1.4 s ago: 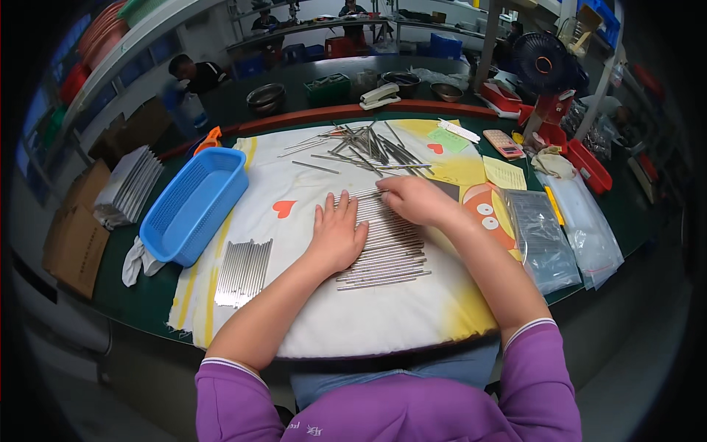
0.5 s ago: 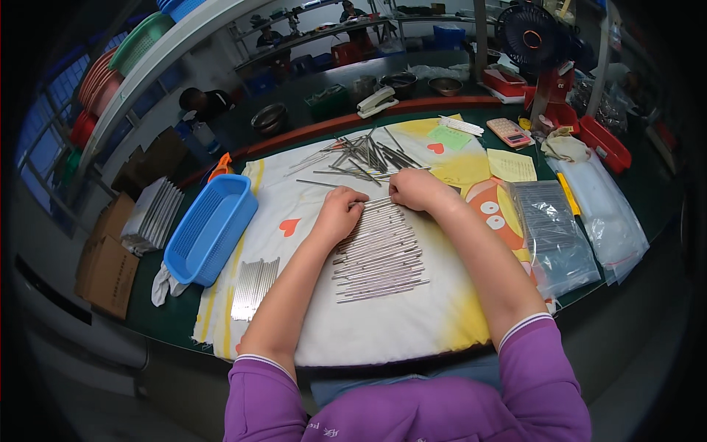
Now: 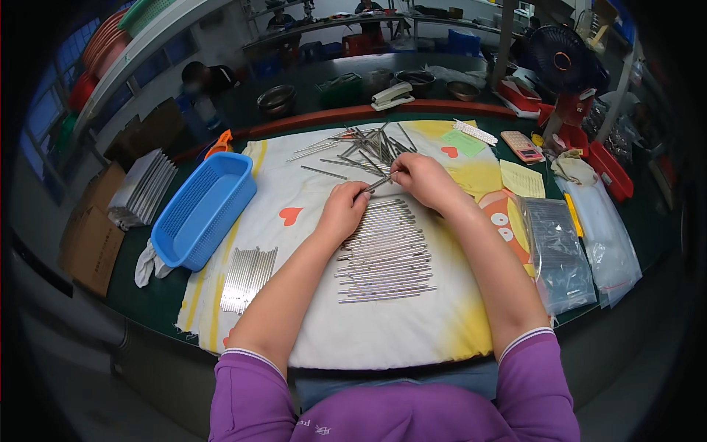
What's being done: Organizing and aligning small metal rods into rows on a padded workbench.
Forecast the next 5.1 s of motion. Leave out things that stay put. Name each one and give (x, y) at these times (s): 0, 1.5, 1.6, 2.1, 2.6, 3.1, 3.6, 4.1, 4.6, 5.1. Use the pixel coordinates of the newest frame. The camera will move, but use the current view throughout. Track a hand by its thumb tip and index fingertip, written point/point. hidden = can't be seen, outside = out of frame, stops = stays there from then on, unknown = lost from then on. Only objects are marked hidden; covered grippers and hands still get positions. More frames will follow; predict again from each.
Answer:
bundle of thin metal rods: (377, 185) (378, 181) (377, 182) (376, 185) (367, 183) (349, 177) (335, 171) (320, 169) stops
left hand: (368, 196)/(368, 187) (367, 189)/(367, 188) (368, 190)/(368, 190) (368, 193)/(368, 190) (370, 192)/(368, 187) (359, 182)/(360, 181) (347, 172)/(347, 172) (328, 167)/(332, 169) (324, 168)/(327, 165) (325, 169)/(328, 164)
right hand: (398, 178)/(397, 173) (399, 183)/(397, 177) (393, 179)/(392, 171) (393, 186)/(393, 177) (406, 194)/(406, 186) (412, 212)/(411, 208) (392, 200)/(389, 185) (390, 209)/(391, 201) stops

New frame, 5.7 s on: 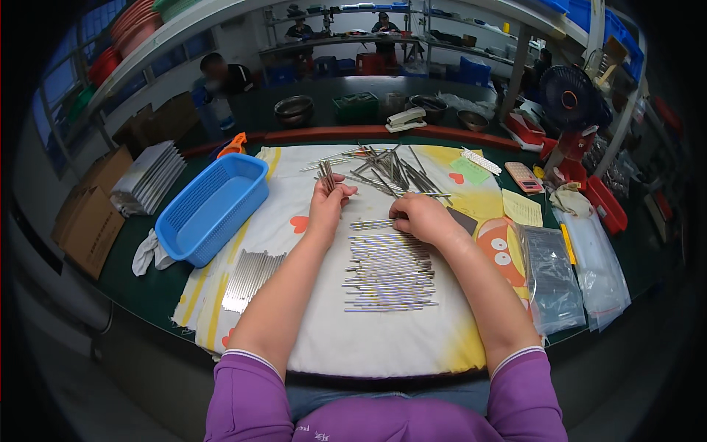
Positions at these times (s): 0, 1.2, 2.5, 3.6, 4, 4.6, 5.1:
bundle of thin metal rods: (327, 180) (355, 196) (357, 190) (367, 201) (353, 190) (381, 204) (354, 191)
left hand: (340, 185)/(341, 178) (363, 199)/(360, 201) (370, 197)/(371, 197) (384, 213)/(377, 210) (364, 196)/(361, 194) (382, 208)/(382, 207) (370, 193)/(359, 198)
right hand: (398, 225)/(397, 217) (414, 223)/(413, 218) (399, 191)/(399, 187) (413, 222)/(412, 216) (414, 239)/(413, 231) (400, 207)/(398, 200) (416, 231)/(412, 224)

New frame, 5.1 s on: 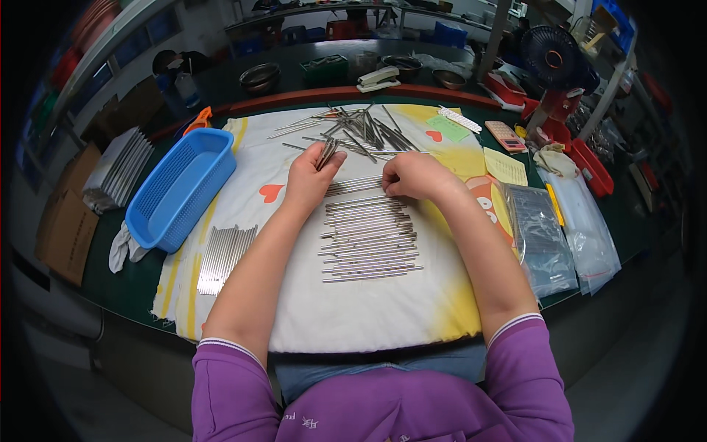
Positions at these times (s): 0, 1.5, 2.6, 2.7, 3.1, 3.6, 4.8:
bundle of thin metal rods: (326, 156) (303, 149) (309, 150) (317, 151) (335, 162) (311, 150) (316, 166)
left hand: (343, 156)/(332, 163) (326, 138)/(327, 142) (324, 145)/(328, 151) (332, 149)/(334, 155) (349, 163)/(351, 168) (329, 150)/(330, 149) (329, 163)/(330, 163)
right hand: (395, 194)/(391, 187) (358, 174)/(360, 175) (395, 197)/(391, 189) (396, 199)/(393, 192) (387, 182)/(385, 175) (401, 196)/(399, 192) (405, 204)/(393, 204)

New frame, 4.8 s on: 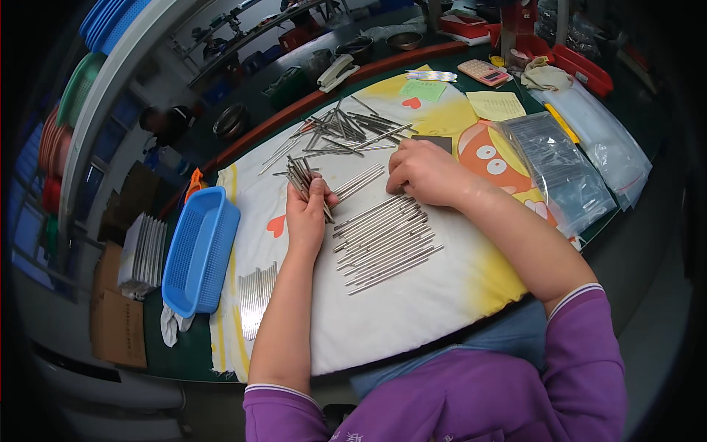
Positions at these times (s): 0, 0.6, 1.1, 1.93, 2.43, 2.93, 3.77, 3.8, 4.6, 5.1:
bundle of thin metal rods: (306, 186) (308, 184) (302, 185) (297, 189) (343, 189) (358, 194) (360, 183) stops
jumbled pile of metal rods: (341, 128) (341, 128) (341, 128) (341, 128) (341, 128) (341, 128) (341, 128) (330, 131) (356, 120) (356, 120)
left hand: (316, 178)/(318, 177) (320, 179)/(321, 176) (311, 177)/(313, 179) (289, 169)/(305, 167) (315, 169)/(319, 162) (360, 208)/(346, 174) (356, 201)/(347, 177) (356, 201)/(348, 178) (353, 203)/(333, 165) (346, 203)/(326, 163)
right hand: (406, 186)/(395, 190) (406, 187)/(397, 192) (387, 187)/(389, 181) (362, 193)/(355, 168) (373, 200)/(366, 181) (385, 200)/(374, 180) (361, 164)/(347, 155) (357, 158)/(342, 152) (356, 147)/(356, 139) (379, 167)/(370, 166)

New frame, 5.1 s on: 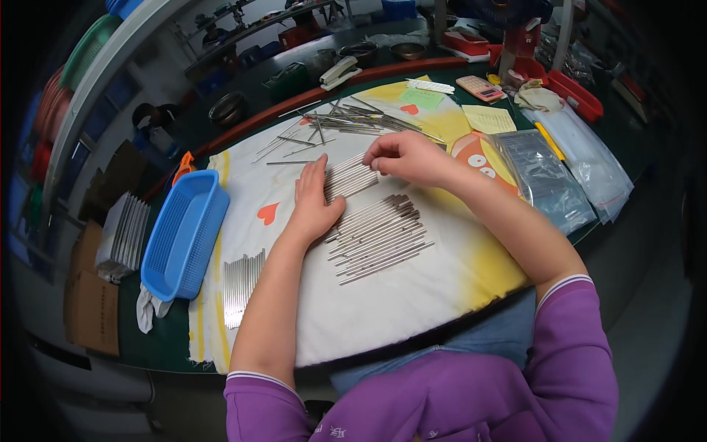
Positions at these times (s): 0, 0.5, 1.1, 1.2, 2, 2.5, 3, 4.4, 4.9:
bundle of thin metal rods: (351, 178) (379, 164) stops
bundle of thin metal rods: hidden (369, 202) (368, 207) (367, 208) (328, 176) (298, 170) (326, 183) (343, 176) (319, 182)
left hand: (338, 199)/(322, 158) (355, 211)/(350, 204) (357, 216)/(351, 209) (358, 216)/(352, 209) (337, 178)/(334, 181) (312, 169)/(317, 177) (319, 163)/(334, 157) (350, 182)/(360, 175) (322, 169)/(327, 165)
right hand: (376, 165)/(366, 164) (392, 189)/(387, 182) (394, 199)/(390, 193) (397, 202)/(394, 196) (397, 187)/(392, 182) (396, 177)/(397, 173) (385, 163)/(387, 168) (372, 165)/(369, 155) (390, 200)/(384, 193)

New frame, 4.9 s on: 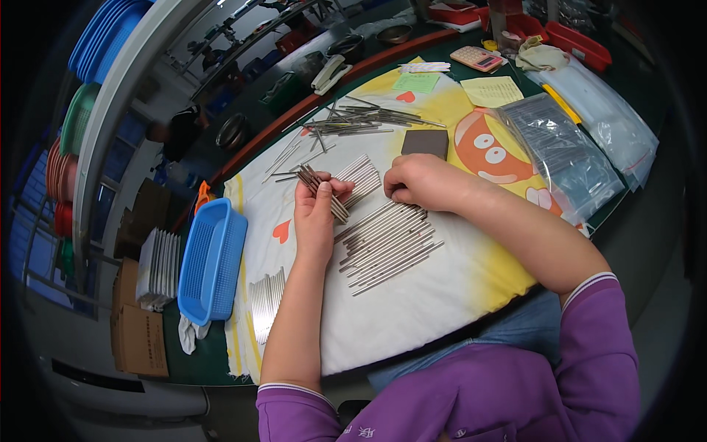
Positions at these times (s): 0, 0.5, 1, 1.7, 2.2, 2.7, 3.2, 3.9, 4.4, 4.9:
bundle of thin metal rods: (323, 193) (341, 186) (319, 195) (336, 195) (333, 193) (340, 190) (335, 189) (321, 198) (311, 196) (334, 197)
left hand: (323, 180)/(328, 175) (350, 187)/(354, 178) (320, 180)/(326, 176) (328, 179)/(332, 173) (336, 184)/(339, 177) (355, 191)/(357, 183) (349, 188)/(353, 180) (319, 180)/(322, 175) (302, 179)/(303, 174) (335, 182)/(337, 175)
right hand: (399, 198)/(393, 192) (380, 175)/(378, 165) (394, 212)/(394, 204) (381, 190)/(385, 182) (416, 204)/(416, 197) (376, 177)/(376, 169) (408, 202)/(406, 194) (400, 208)/(400, 199) (393, 195)/(393, 187) (377, 203)/(382, 194)

